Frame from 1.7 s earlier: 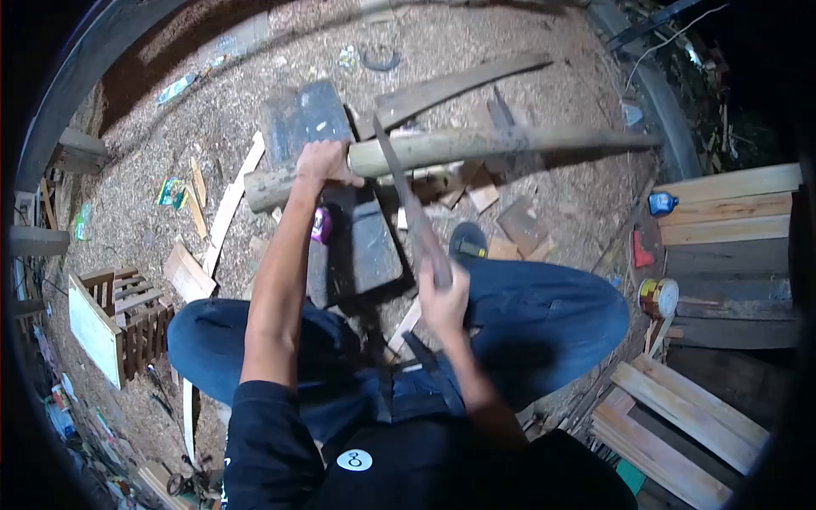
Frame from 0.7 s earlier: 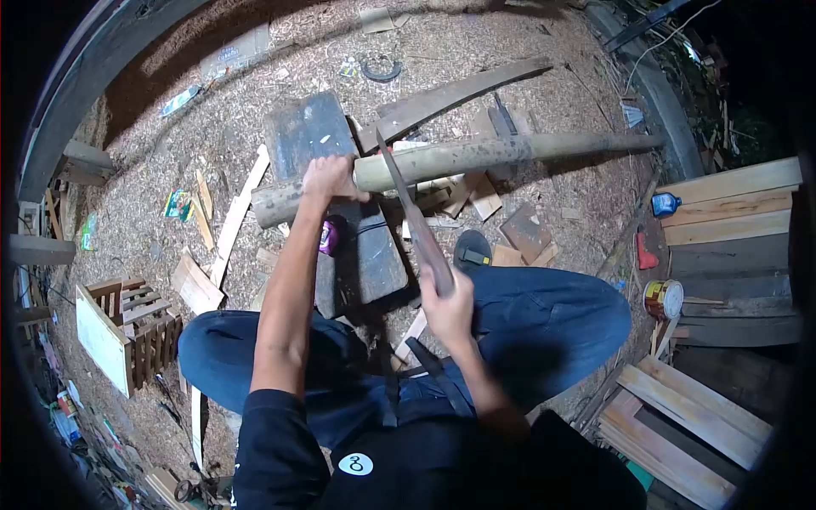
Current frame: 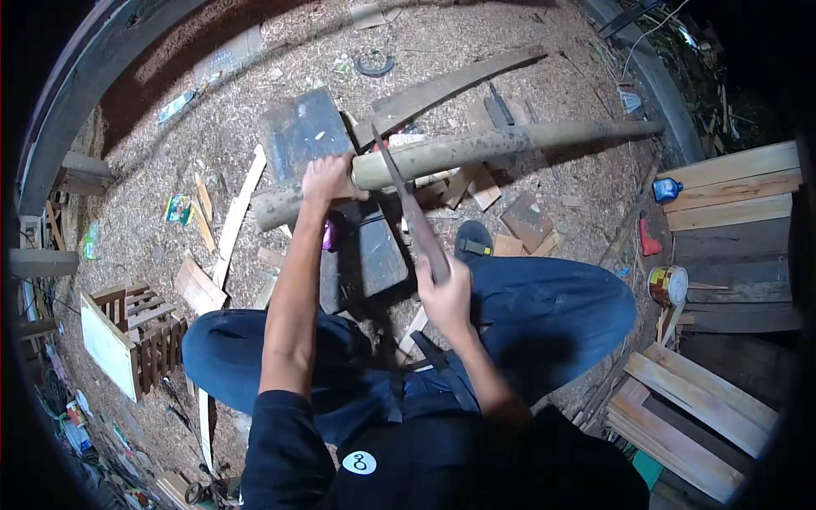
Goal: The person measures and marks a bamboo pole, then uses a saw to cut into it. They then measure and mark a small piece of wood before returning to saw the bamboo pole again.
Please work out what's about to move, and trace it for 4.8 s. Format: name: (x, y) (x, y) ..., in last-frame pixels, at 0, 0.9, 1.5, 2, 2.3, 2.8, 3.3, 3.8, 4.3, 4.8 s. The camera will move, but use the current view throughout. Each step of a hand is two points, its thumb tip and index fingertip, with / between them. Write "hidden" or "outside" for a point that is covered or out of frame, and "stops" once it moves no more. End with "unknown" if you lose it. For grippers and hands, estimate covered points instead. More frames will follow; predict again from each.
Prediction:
hand saw with wooden handle: (411, 207) (395, 163) (399, 169) (414, 212) (409, 192) (389, 160) (392, 181) (391, 165) (395, 188) (396, 170)
long bamboo pole: (460, 149) (462, 153) (462, 152) (461, 148) (462, 149) (455, 140) (447, 135) (451, 138) stops
left hand: (362, 196)/(350, 157) (366, 195)/(355, 156) (369, 198)/(356, 161) (365, 192)/(354, 157) (366, 195)/(355, 157) (359, 184)/(344, 150) (355, 176)/(343, 142) (355, 182)/(345, 145) (355, 175)/(342, 131) (359, 181)/(345, 141)
right hand: (421, 253)/(418, 239) (397, 193)/(399, 191) (405, 205)/(406, 209) (422, 263)/(421, 255) (418, 241)/(418, 241) (390, 199)/(393, 200) (401, 230)/(400, 229) (402, 207)/(403, 209) (404, 235)/(401, 224) (407, 208)/(406, 214)

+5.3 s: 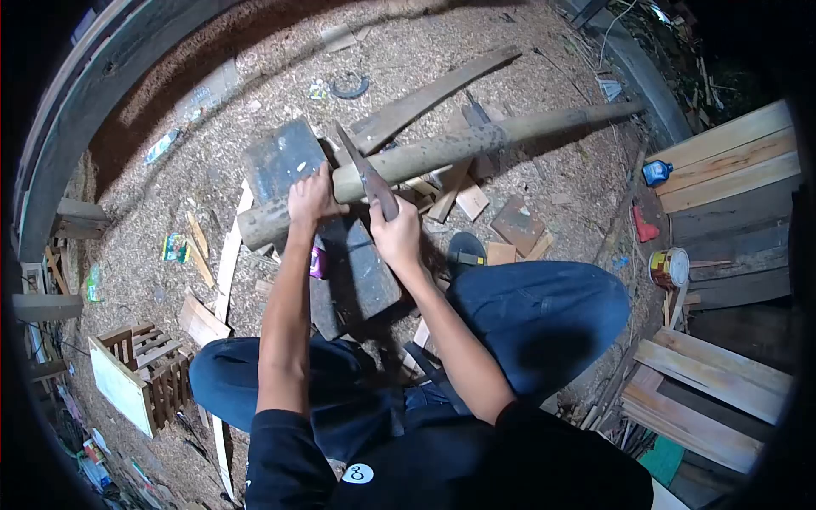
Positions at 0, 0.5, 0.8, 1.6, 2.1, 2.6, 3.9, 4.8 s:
hand saw with wooden handle: (367, 175) (366, 176) (370, 181) (371, 181) (373, 193) (386, 208) (390, 219) (372, 176)
right hand: (375, 202)/(378, 210) (373, 205)/(378, 214) (383, 223)/(383, 224) (380, 213)/(384, 220) (386, 230)/(389, 232) (401, 249)/(398, 245) (407, 263)/(404, 237) (379, 212)/(383, 218)

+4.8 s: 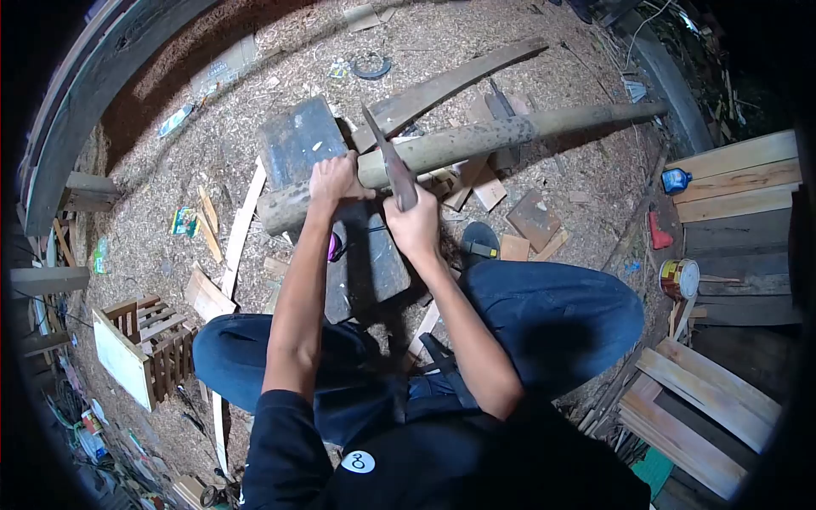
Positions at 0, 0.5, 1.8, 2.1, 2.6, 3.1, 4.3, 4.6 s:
hand saw with wooden handle: (390, 159) (415, 211) (407, 170) (422, 198) (404, 157) (379, 190) (365, 171) (361, 163)
long bamboo pole: (464, 142) (468, 140) (477, 149) (479, 147) (469, 134) (455, 137) (440, 129) (443, 132)
left hand: (371, 195)/(349, 162) (371, 192)/(353, 158) (379, 208)/(360, 174) (379, 205)/(360, 168) (352, 191)/(337, 153) (346, 191)/(337, 151) (340, 183)/(326, 148) (341, 185)/(325, 150)
right hand: (395, 197)/(399, 204) (423, 273)/(422, 246) (409, 207)/(413, 203) (432, 243)/(431, 239) (405, 207)/(408, 208) (382, 225)/(385, 232) (378, 210)/(380, 218) (370, 200)/(373, 206)

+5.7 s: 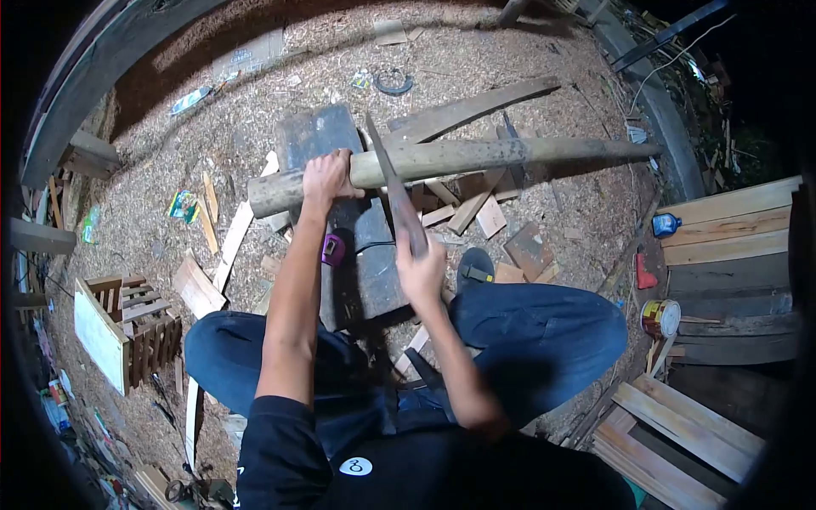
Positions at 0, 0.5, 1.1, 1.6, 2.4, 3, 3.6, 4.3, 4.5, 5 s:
hand saw with wooden handle: (395, 187) (386, 165) (397, 193) (386, 164) (397, 210) (392, 181) (388, 161) (392, 162) (394, 173) (387, 166)
right hand: (405, 230)/(403, 231) (390, 198)/(392, 205) (403, 236)/(402, 236) (385, 198)/(388, 206) (400, 251)/(402, 251) (396, 228)/(399, 232) (391, 195)/(393, 194) (395, 199)/(395, 194) (396, 212)/(397, 197) (387, 206)/(389, 208)

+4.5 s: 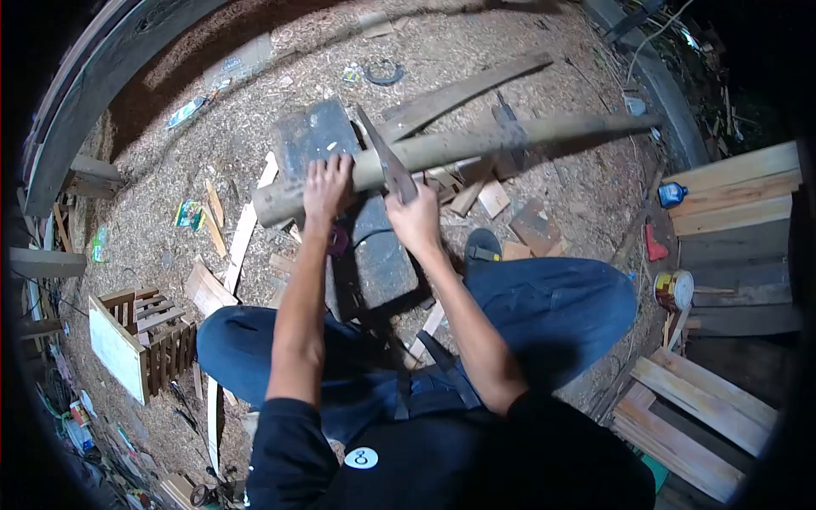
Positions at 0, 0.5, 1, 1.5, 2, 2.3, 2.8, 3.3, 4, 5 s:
hand saw with wooden handle: (388, 158) (380, 152) (389, 179) (397, 193) (386, 176) (393, 179) (395, 182) (381, 150) (383, 149) (391, 169)
long bamboo pole: (460, 145) (450, 140) (449, 138) (447, 140) (451, 138) (452, 141) (449, 141) (449, 142) (449, 140) (443, 139)
right hand: (392, 196)/(393, 182) (384, 191)/(386, 193) (396, 226)/(398, 233) (407, 243)/(408, 242) (389, 221)/(393, 227) (401, 232)/(402, 232) (406, 233)/(407, 228) (387, 182)/(389, 187) (389, 188)/(391, 189) (400, 214)/(401, 207)

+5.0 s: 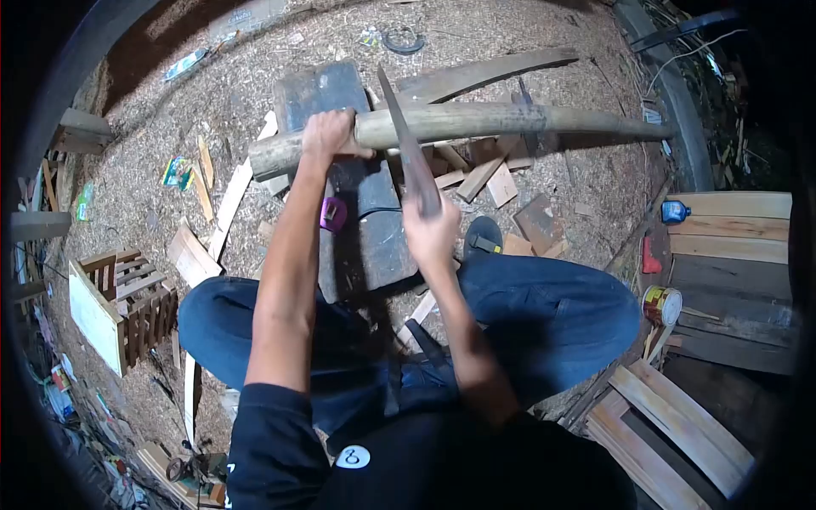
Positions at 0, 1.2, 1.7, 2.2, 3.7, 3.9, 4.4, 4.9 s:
hand saw with wooden handle: (408, 147) (417, 178) (417, 166) (406, 130) (419, 165) (415, 139) (420, 160) (417, 134)
long bamboo pole: (465, 120) (473, 126) (473, 129) (473, 128) (479, 132) (478, 135) (481, 133) (496, 128)
left hand: (370, 155)/(346, 122) (374, 166)/(356, 127) (377, 167)/(356, 127) (377, 165)/(358, 125) (376, 170)/(357, 130) (380, 173)/(360, 135) (379, 169)/(363, 126) (375, 165)/(367, 123)
right hand: (413, 198)/(414, 190) (421, 241)/(423, 241) (423, 222)/(422, 222) (409, 171)/(414, 174) (421, 217)/(424, 205) (414, 175)/(417, 172) (419, 208)/(420, 199) (412, 176)/(416, 177)

